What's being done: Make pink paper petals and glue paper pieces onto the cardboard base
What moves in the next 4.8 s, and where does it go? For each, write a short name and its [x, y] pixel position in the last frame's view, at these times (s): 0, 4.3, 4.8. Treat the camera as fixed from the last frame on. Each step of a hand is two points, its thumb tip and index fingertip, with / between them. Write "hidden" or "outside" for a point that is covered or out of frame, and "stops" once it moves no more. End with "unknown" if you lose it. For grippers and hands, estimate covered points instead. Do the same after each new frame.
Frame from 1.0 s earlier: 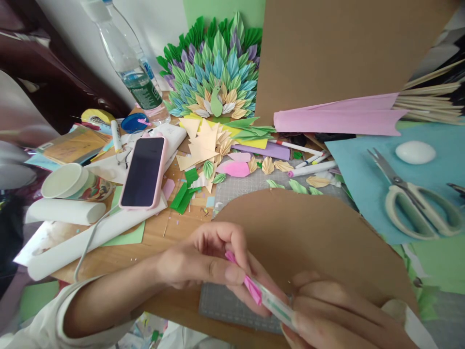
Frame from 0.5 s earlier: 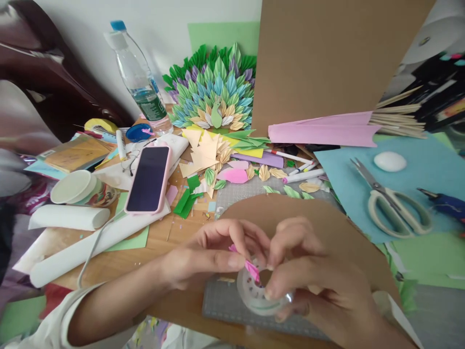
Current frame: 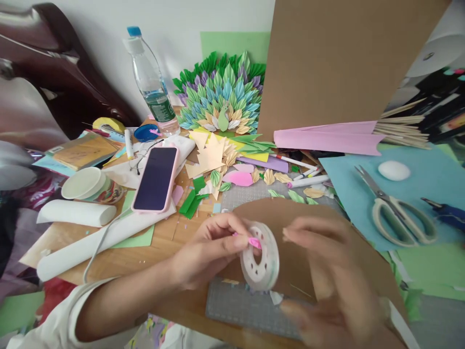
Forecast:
pleated pink paper petal: [251, 241] [264, 262] [264, 263]
white plastic spool: [260, 257] [291, 266] [292, 267]
left hand: [251, 243]/[250, 247] [262, 264]/[271, 257] [263, 265]/[272, 259]

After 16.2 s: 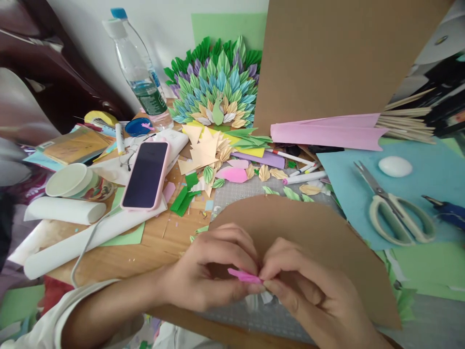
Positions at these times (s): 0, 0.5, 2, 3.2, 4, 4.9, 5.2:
pleated pink paper petal: [246, 276] [245, 261] [241, 250] [244, 268] [248, 260] [243, 258] [243, 251]
white plastic spool: [252, 297] [246, 286] [244, 263] [248, 292] [246, 272] [247, 272] [245, 258]
left hand: [266, 294]/[260, 293] [261, 278]/[262, 277] [254, 256]/[254, 258] [261, 275]/[267, 269] [258, 272]/[257, 265] [256, 271]/[259, 268] [254, 280]/[256, 256]
right hand: [267, 279]/[266, 287] [269, 277]/[256, 266] [269, 274]/[258, 261] [268, 264]/[260, 271] [266, 269]/[260, 270] [267, 266]/[263, 270] [263, 267]/[265, 276]

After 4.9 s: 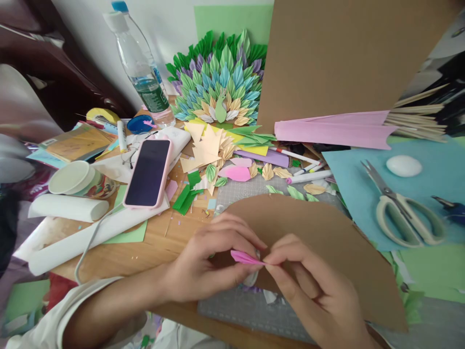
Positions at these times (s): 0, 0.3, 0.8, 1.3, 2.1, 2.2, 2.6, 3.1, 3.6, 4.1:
pleated pink paper petal: [247, 258] [247, 250] [230, 261] [212, 240] [237, 270] [243, 285] [271, 309] [268, 265] [261, 268] [262, 262]
white plastic spool: [251, 272] [250, 258] [231, 300] [221, 276] [253, 300] [259, 305] [289, 340] [274, 289] [270, 274] [270, 252]
left hand: [260, 272]/[264, 268] [259, 281]/[261, 257] [249, 334]/[254, 292] [230, 280]/[245, 303] [259, 346]/[261, 334] outside/[264, 336] outside/[297, 325] [284, 285]/[281, 282] [276, 282]/[275, 279] [274, 270]/[280, 256]
right hand: [271, 267]/[268, 271] [267, 268]/[270, 277] [249, 281]/[250, 293] [225, 251]/[230, 264] [257, 286]/[260, 298] [268, 301]/[271, 314] [297, 313]/[297, 323] [293, 280]/[287, 268] [289, 287]/[272, 266] [288, 277]/[272, 268]

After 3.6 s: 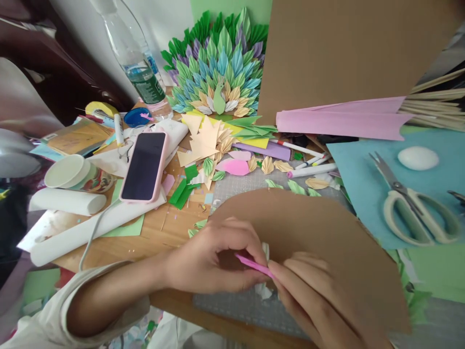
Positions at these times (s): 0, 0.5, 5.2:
pleated pink paper petal: [254, 265] [256, 259] [289, 295]
white plastic spool: [263, 271] [263, 250] [337, 189]
white and green scissors: [404, 193] [404, 193] [402, 253]
left hand: [269, 280]/[268, 277] [266, 268]/[273, 254] [278, 296]/[279, 311]
right hand: [283, 284]/[266, 263] [282, 274]/[266, 265] [308, 280]/[326, 248]

